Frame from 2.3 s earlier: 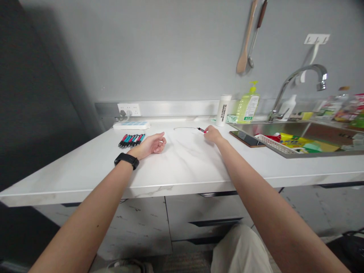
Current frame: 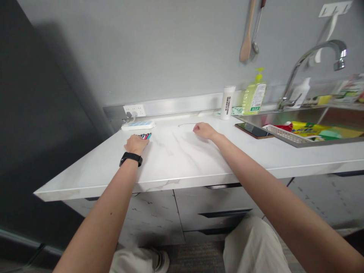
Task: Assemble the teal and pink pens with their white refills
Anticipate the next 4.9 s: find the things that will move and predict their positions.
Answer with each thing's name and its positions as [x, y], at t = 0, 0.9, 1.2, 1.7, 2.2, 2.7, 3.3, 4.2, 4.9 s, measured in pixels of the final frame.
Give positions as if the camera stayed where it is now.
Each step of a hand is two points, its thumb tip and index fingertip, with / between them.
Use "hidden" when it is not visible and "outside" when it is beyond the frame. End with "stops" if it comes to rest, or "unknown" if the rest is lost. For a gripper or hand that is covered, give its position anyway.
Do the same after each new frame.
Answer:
teal pen barrel: [149, 137] [151, 136] [152, 136] [164, 123] [177, 130] [177, 135] [176, 138] stops
black pen tip section: hidden hidden hidden [159, 130] [170, 135] stops
left hand: [150, 142]/[144, 142] [151, 142]/[149, 142] [151, 141]/[148, 142] [158, 131]/[156, 136] [168, 136]/[164, 142] [169, 141]/[166, 143] [169, 137]/[164, 142] [166, 134]/[165, 143] [171, 140]/[168, 140]
right hand: [197, 131]/[194, 132] [205, 130]/[203, 127] [208, 131]/[211, 132] [198, 127]/[199, 127] [180, 123]/[181, 129] [182, 133]/[183, 132] [183, 136]/[180, 136] [180, 136]/[180, 140] [183, 140]/[180, 136]

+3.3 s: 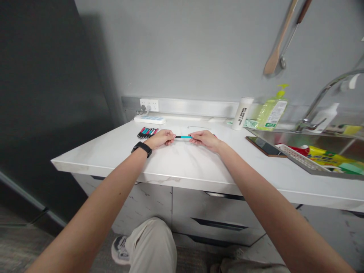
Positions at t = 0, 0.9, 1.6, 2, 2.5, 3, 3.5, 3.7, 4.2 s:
teal pen barrel: [187, 137] [186, 140] [188, 137] [189, 138] [189, 138] [189, 137] [188, 137] [188, 136] [197, 135]
right hand: [191, 138]/[189, 137] [189, 136]/[188, 140] [191, 141]/[189, 137] [192, 142]/[190, 137] [192, 142]/[190, 138] [192, 142]/[190, 137] [192, 142]/[190, 138] [192, 140]/[190, 136] [200, 134]/[202, 129]

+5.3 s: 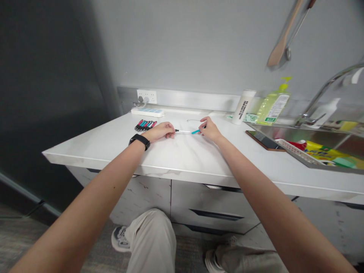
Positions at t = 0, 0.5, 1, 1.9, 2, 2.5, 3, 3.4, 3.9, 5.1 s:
black pen tip section: [177, 130] [168, 120] [180, 129] [168, 129] [167, 129] [172, 132] [172, 132] [172, 131] hidden [171, 131]
white pen refill: [185, 131] [174, 115] [190, 128] [199, 122] [200, 123] [197, 126] [198, 124] [194, 137] hidden hidden
left hand: [175, 132]/[174, 131] [167, 121]/[168, 122] [179, 131]/[179, 132] [169, 132]/[167, 129] [168, 133]/[166, 130] [174, 134]/[172, 132] [173, 135]/[172, 132] [171, 134]/[171, 131] [170, 132]/[170, 130] [176, 132]/[179, 130]
right hand: [200, 131]/[200, 123] [199, 136]/[197, 131] [186, 130]/[183, 129] [196, 122]/[198, 121] [196, 123]/[198, 122] [196, 123]/[196, 124] [195, 123]/[197, 122] [190, 133]/[190, 129] [191, 132]/[188, 133] [191, 133]/[188, 134]

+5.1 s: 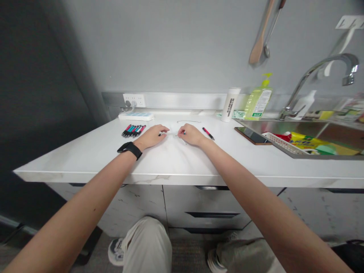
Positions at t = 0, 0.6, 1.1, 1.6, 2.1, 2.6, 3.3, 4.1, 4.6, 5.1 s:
teal pen barrel: hidden hidden hidden hidden hidden hidden [182, 134] [181, 133] [174, 134] [175, 133]
black pen tip section: [160, 135] [166, 137] [169, 136] [170, 137] [168, 134] [162, 142] stops
right hand: [180, 135]/[178, 136] [178, 137]/[175, 138] [178, 135]/[176, 137] [177, 135]/[175, 136] [176, 133]/[172, 132] [183, 134]/[179, 135] [186, 133]/[183, 134] [187, 134]/[182, 132] [180, 136]/[176, 133] [179, 135]/[175, 131]

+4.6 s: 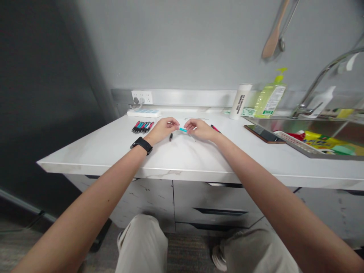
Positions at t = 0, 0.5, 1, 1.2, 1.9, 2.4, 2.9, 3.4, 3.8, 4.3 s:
teal pen barrel: [184, 130] [185, 129] [189, 125] [192, 122] hidden hidden [197, 134] stops
black pen tip section: [171, 137] [171, 137] [171, 137] [171, 137] [176, 131] [177, 132] [178, 132] [179, 132] [178, 132] [176, 130]
white pen refill: hidden hidden hidden hidden hidden hidden [191, 117] [190, 118] [186, 121] [181, 121]
left hand: [179, 128]/[178, 127] [180, 127]/[178, 127] [179, 127]/[179, 126] [174, 129]/[171, 127] [178, 131]/[179, 133] [179, 133]/[178, 136] [180, 135]/[179, 135] stops
right hand: [189, 133]/[185, 129] [188, 132]/[184, 127] [190, 127]/[187, 120] [193, 124]/[193, 116] [191, 131]/[192, 131] [190, 131]/[190, 133] [189, 118]/[188, 115] [187, 121]/[189, 117] [185, 122]/[183, 118] [191, 123]/[189, 121]

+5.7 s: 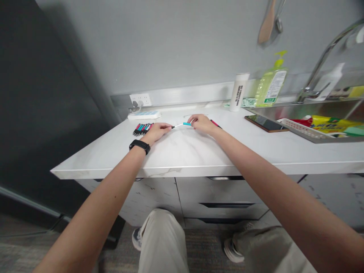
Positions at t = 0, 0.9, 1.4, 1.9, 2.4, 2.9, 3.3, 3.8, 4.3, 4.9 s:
left hand: [173, 130]/[173, 129] [177, 131]/[176, 129] [178, 133]/[178, 131] [177, 134]/[179, 136] [178, 135]/[178, 133] stops
right hand: [191, 126]/[187, 125] [188, 116]/[193, 112] [187, 114]/[187, 109] [188, 117]/[187, 110] [185, 114]/[188, 113] stops

